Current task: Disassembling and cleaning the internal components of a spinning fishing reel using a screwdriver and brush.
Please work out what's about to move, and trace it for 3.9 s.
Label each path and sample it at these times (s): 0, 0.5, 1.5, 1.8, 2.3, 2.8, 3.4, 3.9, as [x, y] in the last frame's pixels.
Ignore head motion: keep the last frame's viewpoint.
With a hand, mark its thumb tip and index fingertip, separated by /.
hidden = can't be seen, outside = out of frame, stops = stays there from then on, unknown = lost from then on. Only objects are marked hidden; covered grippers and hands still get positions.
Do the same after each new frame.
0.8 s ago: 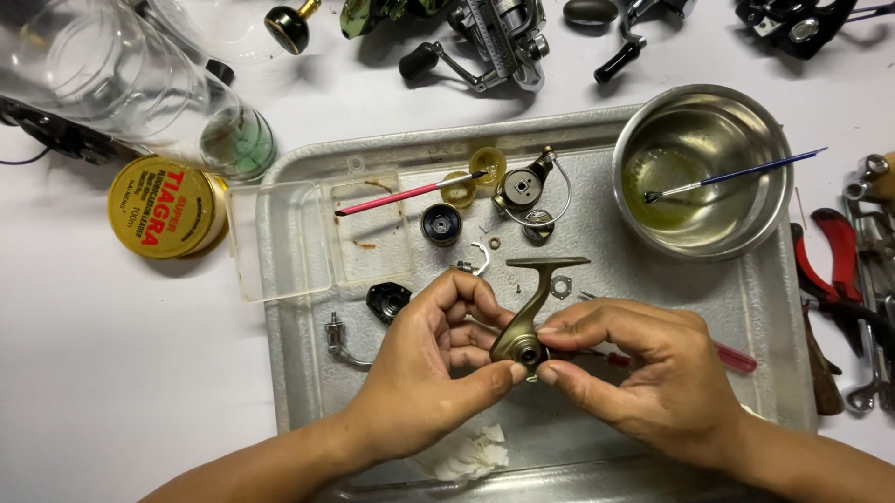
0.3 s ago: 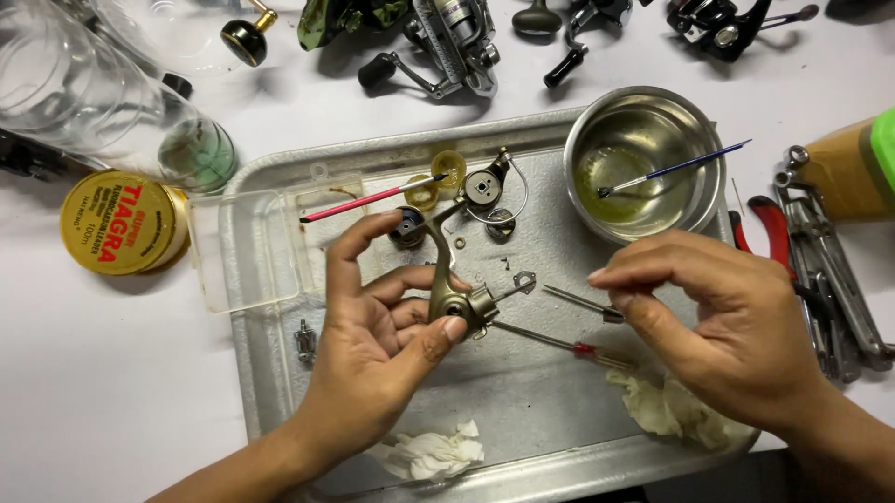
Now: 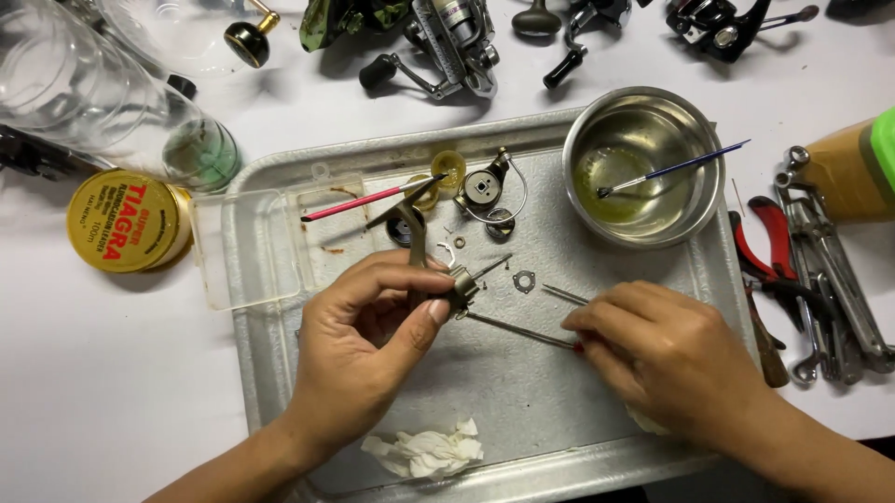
bronze spinning reel body: [439, 284] [432, 295] [451, 327] [448, 330] [448, 333] [458, 337] [463, 326] [478, 311]
pink-handled screwdriver: [585, 302] [603, 319] [557, 362] [433, 381] [440, 383] [509, 333] [611, 344] [601, 379]
left hand: [448, 307]/[452, 285] [459, 317]/[446, 280] [475, 347]/[470, 324] [469, 350]/[467, 330] [465, 352]/[464, 337] [478, 359]/[474, 342] [481, 352]/[473, 325] [463, 341]/[473, 283]
right hand: [578, 336]/[575, 322] [520, 342]/[537, 326] [567, 356]/[563, 337] [512, 351]/[511, 334] [501, 360]/[503, 338] [525, 321]/[528, 344] [576, 351]/[576, 338] [534, 354]/[537, 314]

